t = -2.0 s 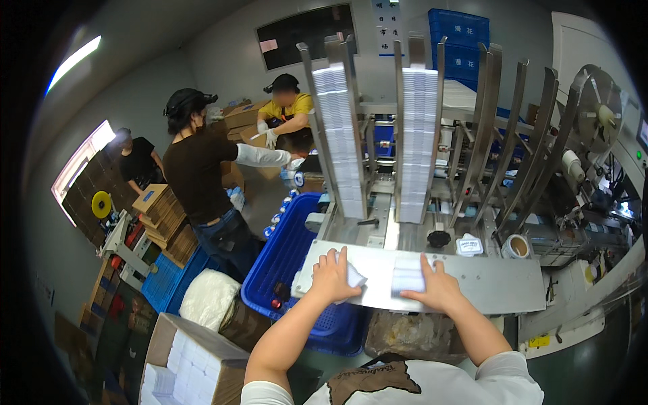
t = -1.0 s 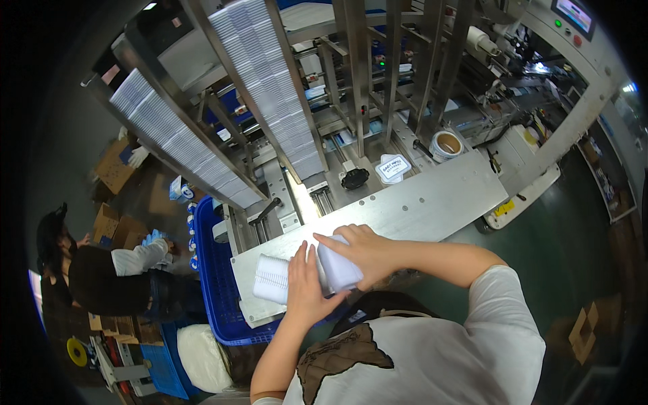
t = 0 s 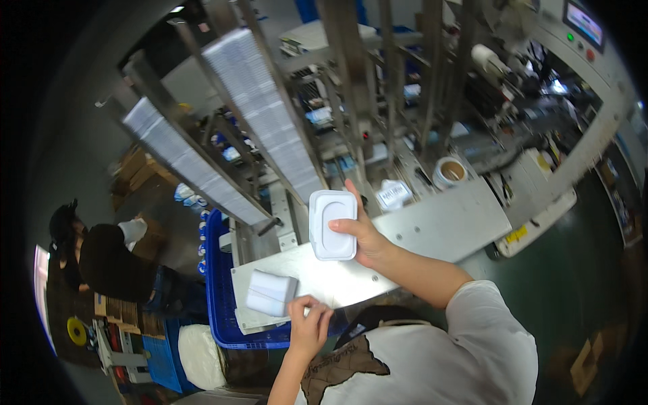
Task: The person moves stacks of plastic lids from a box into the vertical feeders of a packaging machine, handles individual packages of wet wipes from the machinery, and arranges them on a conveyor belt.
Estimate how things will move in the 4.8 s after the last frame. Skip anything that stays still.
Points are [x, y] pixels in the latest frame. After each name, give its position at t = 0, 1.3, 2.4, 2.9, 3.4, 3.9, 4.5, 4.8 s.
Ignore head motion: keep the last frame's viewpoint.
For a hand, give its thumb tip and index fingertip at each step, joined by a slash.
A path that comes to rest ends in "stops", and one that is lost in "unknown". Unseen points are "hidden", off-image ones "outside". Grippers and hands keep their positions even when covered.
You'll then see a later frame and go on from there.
stack of white plastic lids: [333, 225] hidden [215, 27] [214, 14] stops
stack of white plastic lids: [270, 293] [270, 293] [266, 295] [290, 299] [335, 272] [333, 276] [332, 269] [340, 264]
left hand: [330, 315]/[327, 312] [322, 327]/[321, 318] [278, 308]/[243, 293] [264, 307]/[283, 284] [312, 298]/[310, 290] [344, 302]/[316, 255] [328, 303]/[303, 271] [324, 298]/[321, 293]
right hand: [334, 221]/[346, 183] [240, 25]/outside [197, 28]/outside [309, 290]/[246, 292] [360, 286]/[313, 258] [348, 297]/[313, 248] [337, 295]/[336, 235] [352, 287]/[319, 242]

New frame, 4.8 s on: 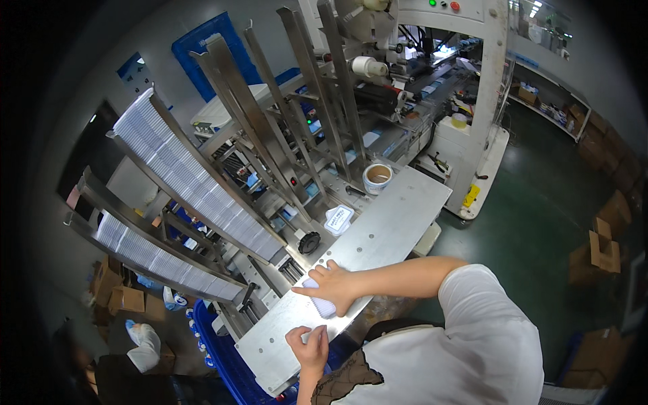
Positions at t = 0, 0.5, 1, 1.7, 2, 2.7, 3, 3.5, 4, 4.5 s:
stack of white plastic lids: [321, 297] [268, 283] [58, 185] [83, 208] [83, 208] [83, 208] [83, 208] [83, 208] hidden hidden
left hand: [324, 332]/[318, 328] [317, 338]/[313, 337] [291, 341]/[285, 342] [288, 343]/[282, 343] [290, 349]/[289, 350] [389, 309]/[386, 312] [386, 292]/[383, 292] [348, 280]/[335, 272] [278, 331]/[256, 334] [276, 333]/[258, 348]
right hand: [342, 311]/[295, 287] [260, 292]/[260, 241] [79, 182]/[39, 201] [120, 243]/[85, 231] [327, 301]/[306, 299] [400, 232]/[393, 217] [400, 233]/[392, 218] [405, 228]/[397, 216] [412, 204]/[405, 188] [411, 206]/[404, 188]

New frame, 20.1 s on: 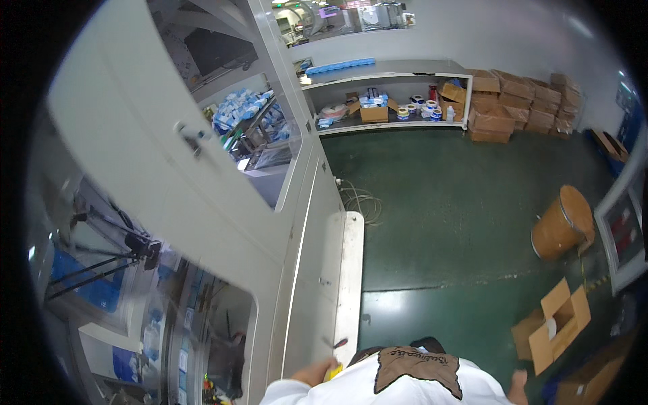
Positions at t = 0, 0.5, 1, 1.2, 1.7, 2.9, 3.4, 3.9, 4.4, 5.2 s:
blue and white wet wipes pack: [311, 72] [311, 72] [311, 72] [311, 72] [311, 72] [311, 72] [311, 72] [318, 71] [314, 72] [281, 86]
blue and white wet wipes pack: [318, 70] [318, 70] [318, 70] [318, 70] [318, 70] [318, 70] [318, 70] [318, 70] [325, 69] [291, 73]
left hand: [345, 362]/[339, 357] [365, 269]/[359, 273] [357, 147]/[354, 149] [325, 116]/[320, 116] [245, 138]/[234, 136] [259, 117]/[249, 115] [296, 89]/[296, 85] [322, 71]/[319, 69] [317, 71]/[312, 71] [287, 88]/[280, 85]
right hand: [513, 375]/[513, 377] [461, 204]/[463, 201] [428, 159]/[429, 158] [412, 141]/[413, 141] [260, 119]/[249, 116] [258, 115]/[250, 115] [318, 82]/[319, 78] [325, 74]/[325, 69] [324, 77]/[322, 73] [291, 81]/[289, 77]

